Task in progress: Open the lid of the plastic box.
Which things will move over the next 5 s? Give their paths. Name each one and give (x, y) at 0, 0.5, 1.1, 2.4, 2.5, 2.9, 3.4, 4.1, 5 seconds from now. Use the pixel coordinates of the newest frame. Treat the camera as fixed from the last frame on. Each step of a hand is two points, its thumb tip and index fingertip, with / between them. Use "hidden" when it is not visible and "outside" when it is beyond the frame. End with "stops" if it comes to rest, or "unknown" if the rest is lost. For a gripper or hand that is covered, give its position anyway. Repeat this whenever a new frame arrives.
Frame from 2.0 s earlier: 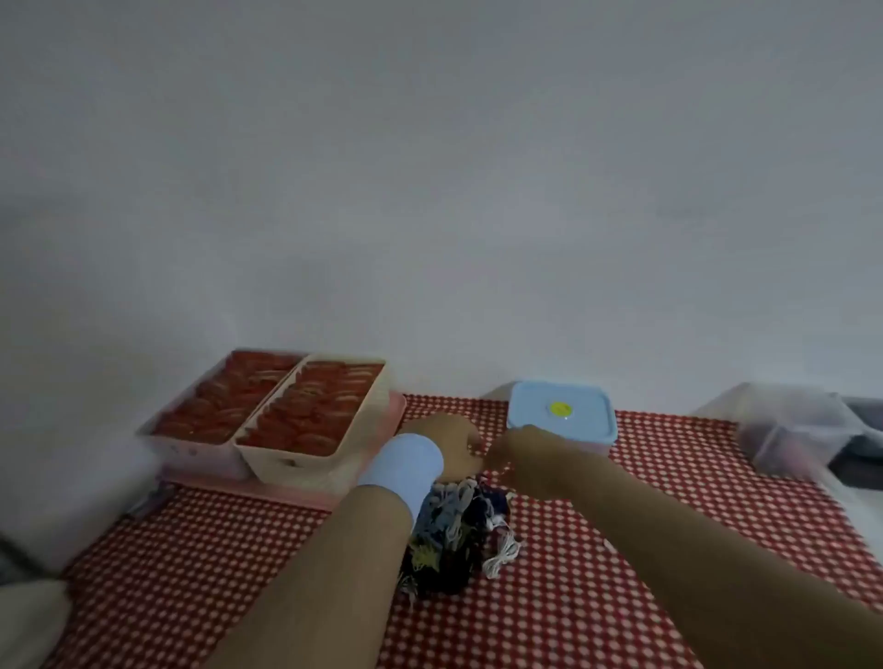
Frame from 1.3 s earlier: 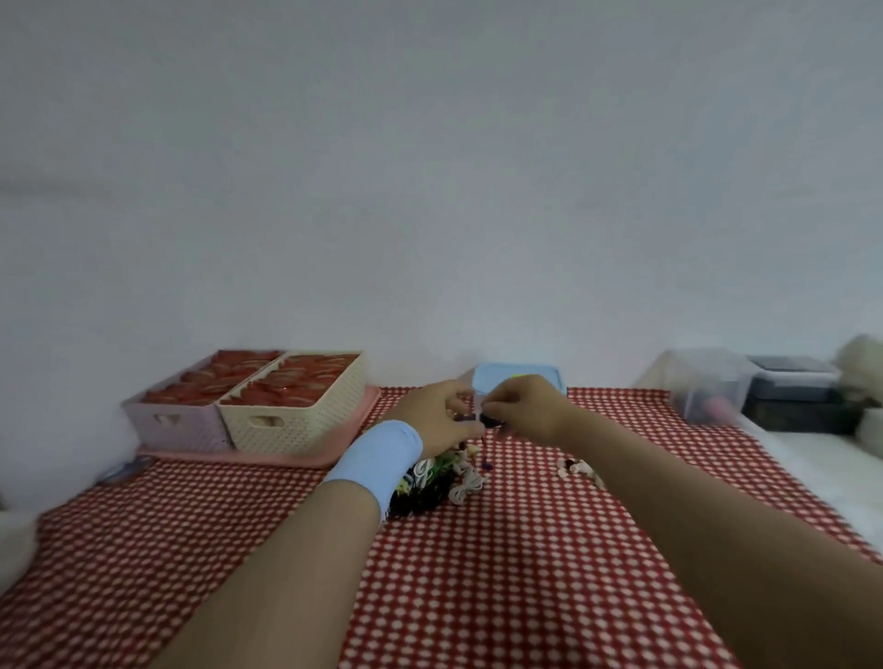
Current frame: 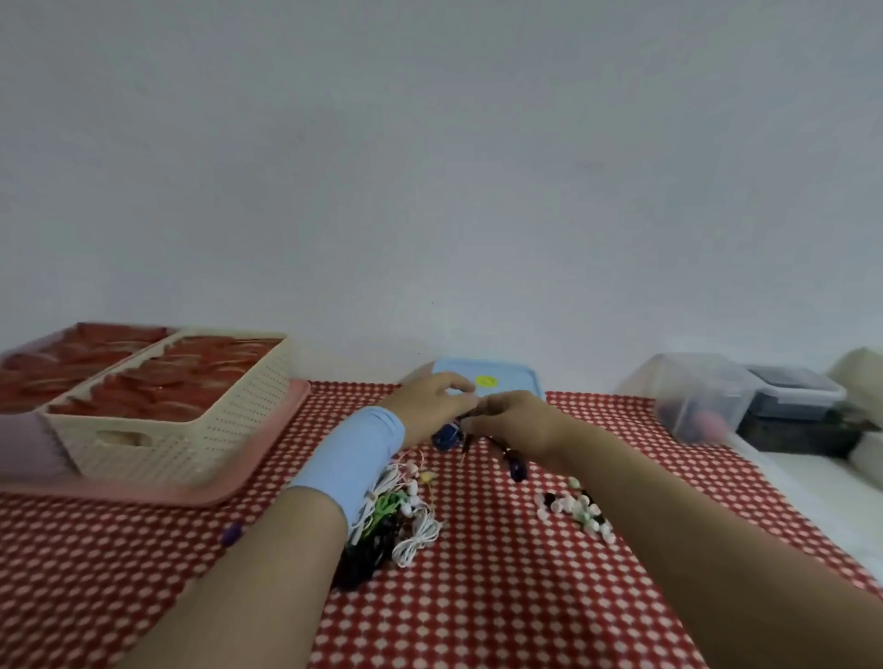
dark blue earphones: (455, 436) (469, 483) (487, 511) (483, 474) (481, 471) (483, 478) (480, 484) (485, 481) (478, 489)
black ear tip: hidden hidden (548, 488) (525, 407) (520, 408) (518, 416) (516, 424) (519, 421) (526, 438)
left hand: (469, 400)/(480, 390) (458, 456)/(477, 438) (524, 480)/(525, 479) (509, 415)/(522, 411) (507, 412)/(520, 407) (507, 417)/(522, 415) (510, 425)/(524, 421) (512, 423)/(521, 421) (518, 440)/(529, 443)
right hand: (467, 425)/(467, 433) (540, 462)/(522, 451) (548, 471)/(534, 471) (531, 407)/(525, 411) (527, 410)/(517, 408) (523, 421)/(513, 419) (520, 426)/(510, 423) (527, 424)/(515, 416) (530, 445)/(521, 443)

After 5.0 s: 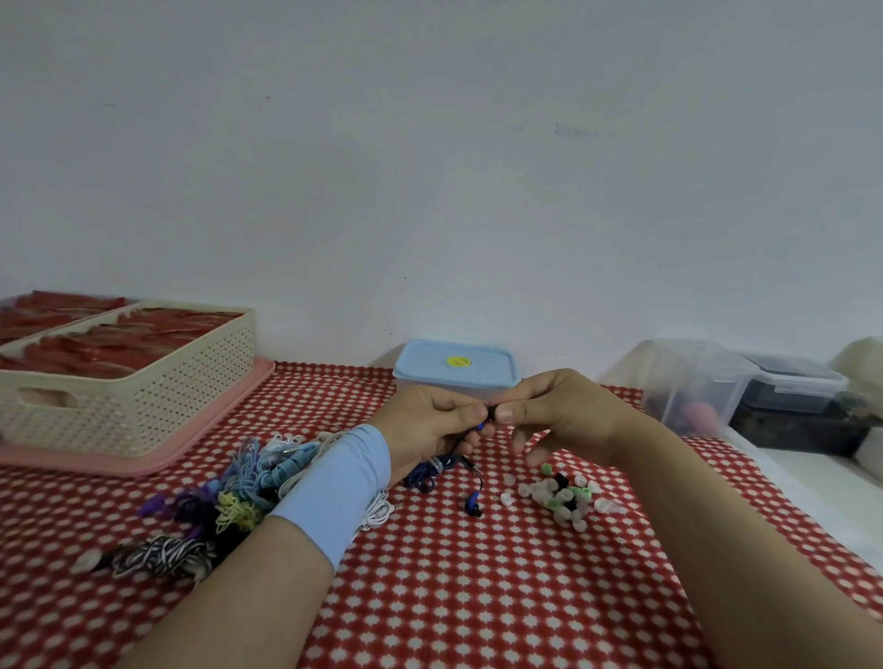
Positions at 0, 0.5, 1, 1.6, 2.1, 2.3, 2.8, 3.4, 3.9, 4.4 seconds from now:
black ear tip: (491, 412) (485, 403) (480, 398) (488, 407) (494, 415) (500, 411) (489, 402) (486, 407) (493, 410) (495, 417)
right hand: (495, 418)/(485, 417) (489, 410)/(484, 401) (483, 400)/(482, 395) (494, 409)/(484, 407) (495, 416)/(487, 419) (501, 415)/(489, 417) (494, 405)/(488, 403) (490, 410)/(484, 406) (501, 407)/(488, 410) (499, 415)/(490, 416)

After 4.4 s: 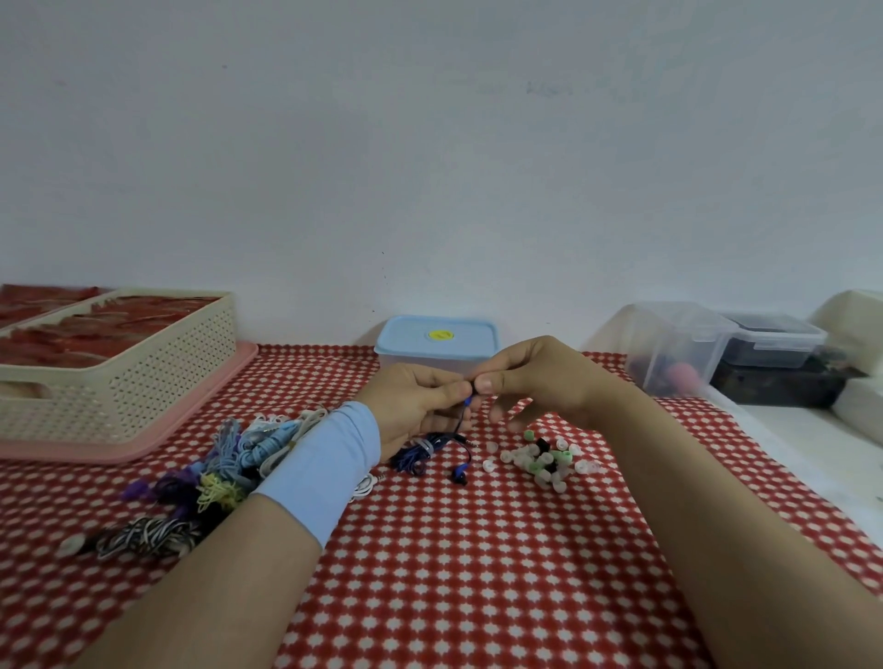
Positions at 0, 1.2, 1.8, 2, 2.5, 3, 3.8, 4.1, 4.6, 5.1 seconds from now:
black ear tip: hidden hidden hidden hidden (543, 448) (497, 414) (489, 382) (482, 360) (464, 367) (463, 364)
left hand: (468, 391)/(476, 391) (471, 389)/(473, 385) (466, 390)/(472, 391) (470, 390)/(477, 367) (474, 398)/(476, 376) (467, 413)/(472, 391) (450, 368)/(471, 373) stops
right hand: (476, 384)/(468, 386) (486, 382)/(470, 376) (474, 382)/(468, 384) (490, 375)/(485, 380) (523, 435)/(525, 434) (488, 401)/(487, 412) (495, 383)/(485, 384) (485, 362)/(475, 363) (471, 366)/(458, 369) (469, 367)/(456, 365)

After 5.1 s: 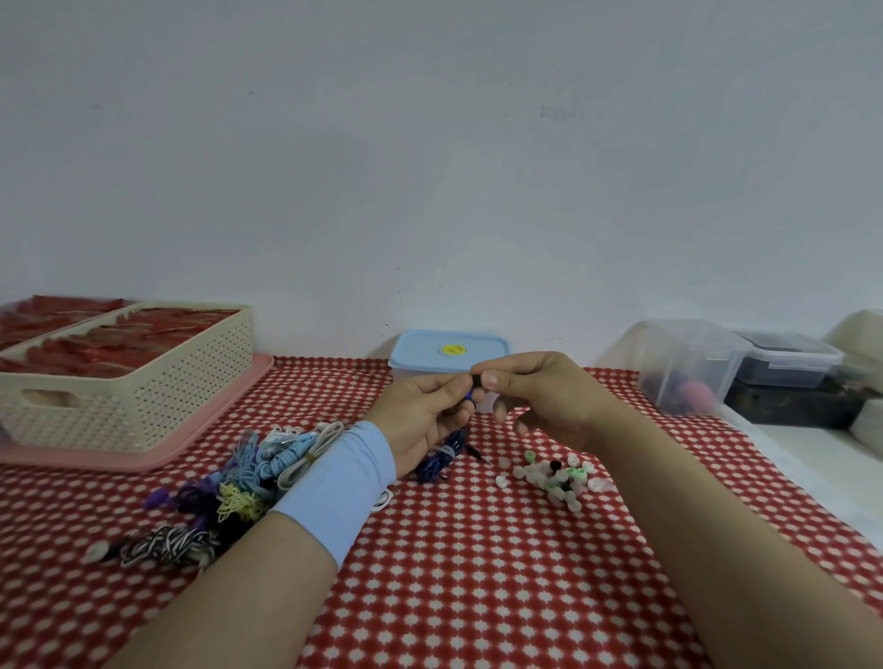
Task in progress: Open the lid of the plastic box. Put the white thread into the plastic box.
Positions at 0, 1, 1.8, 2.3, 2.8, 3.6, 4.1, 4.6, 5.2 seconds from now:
light blue plastic lid: (450, 350) (450, 350) (450, 350) (450, 350) (450, 350) (452, 347) (450, 348) (460, 325) (593, 389)
black ear tip: (477, 379) (477, 385) (484, 397) (483, 403) (479, 396) hidden hidden hidden hidden
left hand: (469, 382)/(484, 382) (473, 390)/(481, 393) (478, 397)/(488, 403) (476, 402)/(486, 407) (473, 397)/(484, 403) (393, 345)/(393, 352) (407, 343)/(409, 337) (416, 318)/(418, 320) (582, 421)/(572, 376)
right hand: (483, 383)/(470, 380) (483, 385)/(477, 382) (488, 397)/(476, 397) (485, 404)/(474, 402) (482, 395)/(472, 393) (482, 370)/(483, 352) (458, 366)/(475, 347) (486, 340)/(478, 328) (616, 399)/(602, 389)

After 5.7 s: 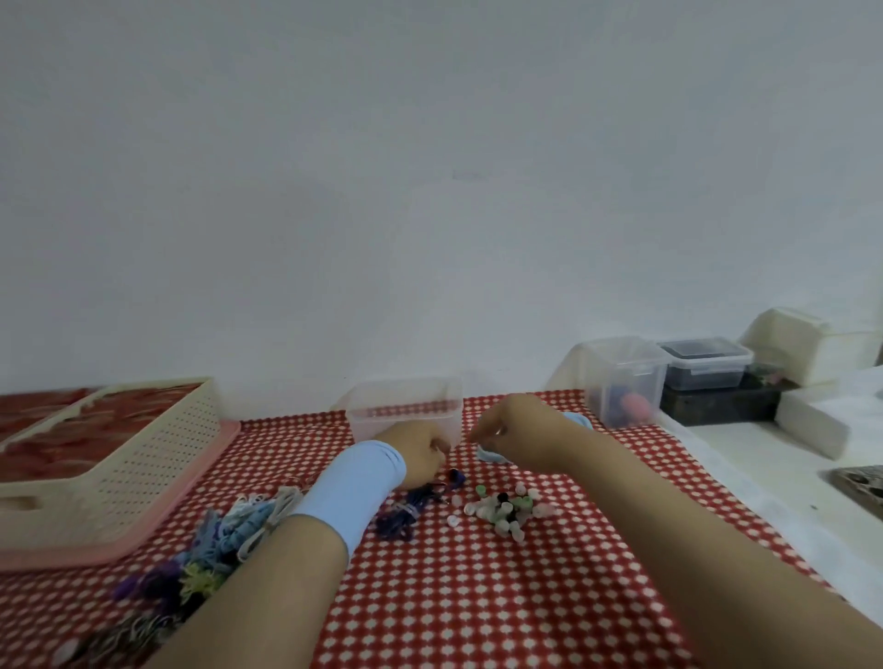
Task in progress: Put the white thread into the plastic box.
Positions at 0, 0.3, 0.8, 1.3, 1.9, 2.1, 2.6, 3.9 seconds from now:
dark blue earphones: (408, 510) (408, 495) (397, 361) (394, 428) (394, 437) stops
white earphones: (269, 520) hidden hidden hidden hidden (288, 506) (330, 416) (417, 517)
left hand: (444, 451)/(451, 446) (419, 509)/(411, 483) (400, 379)/(405, 352) (391, 410)/(406, 399) (297, 506)/(283, 487) (282, 538)/(282, 489) (328, 413)/(328, 424) (436, 494)/(441, 490)
right hand: (486, 439)/(468, 438) (435, 493)/(415, 470) (417, 361)/(412, 361) (419, 408)/(414, 409) (303, 501)/(287, 481) (290, 513)/(287, 495) (328, 409)/(336, 417) (454, 499)/(444, 495)

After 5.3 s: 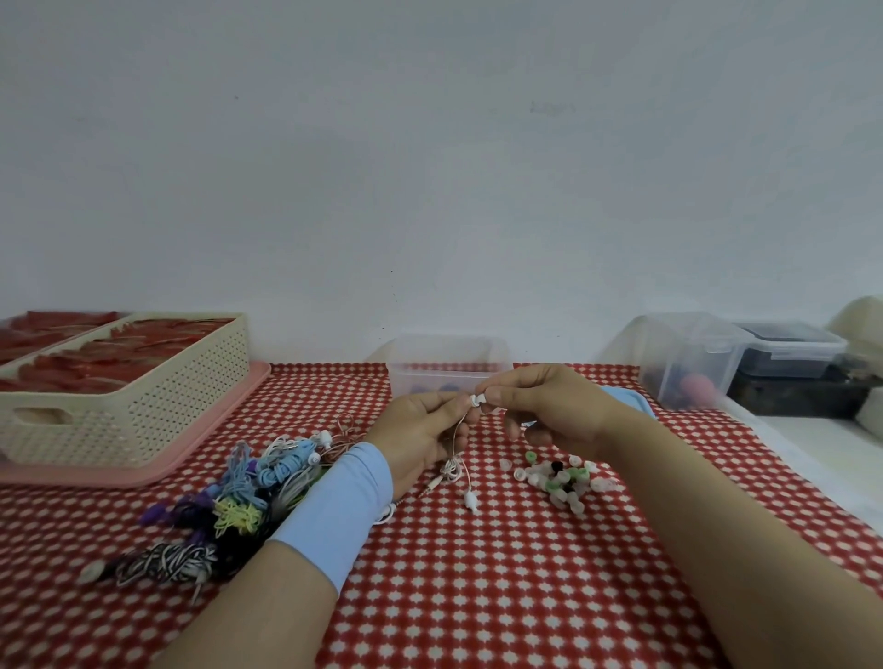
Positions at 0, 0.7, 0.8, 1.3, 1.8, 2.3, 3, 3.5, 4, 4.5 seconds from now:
translucent white ear tip: (481, 399) (476, 401) (475, 404) (480, 411) (479, 404) (478, 407) (474, 394) (476, 391) (479, 398) (454, 409)
left hand: (469, 401)/(481, 405) (468, 407)/(481, 413) (466, 406)/(480, 412) (472, 412)/(483, 422) (473, 405)/(486, 415) (474, 408)/(486, 417) (472, 401)/(476, 399) (470, 396)/(480, 401) (474, 406)/(474, 406) (458, 423)/(459, 409)
right hand: (487, 397)/(473, 402) (480, 405)/(468, 404) (481, 403)/(466, 403) (484, 412)/(473, 416) (481, 411)/(475, 403) (479, 409)/(479, 411) (481, 387)/(475, 397) (479, 392)/(470, 397) (486, 389)/(480, 401) (507, 476)/(503, 469)

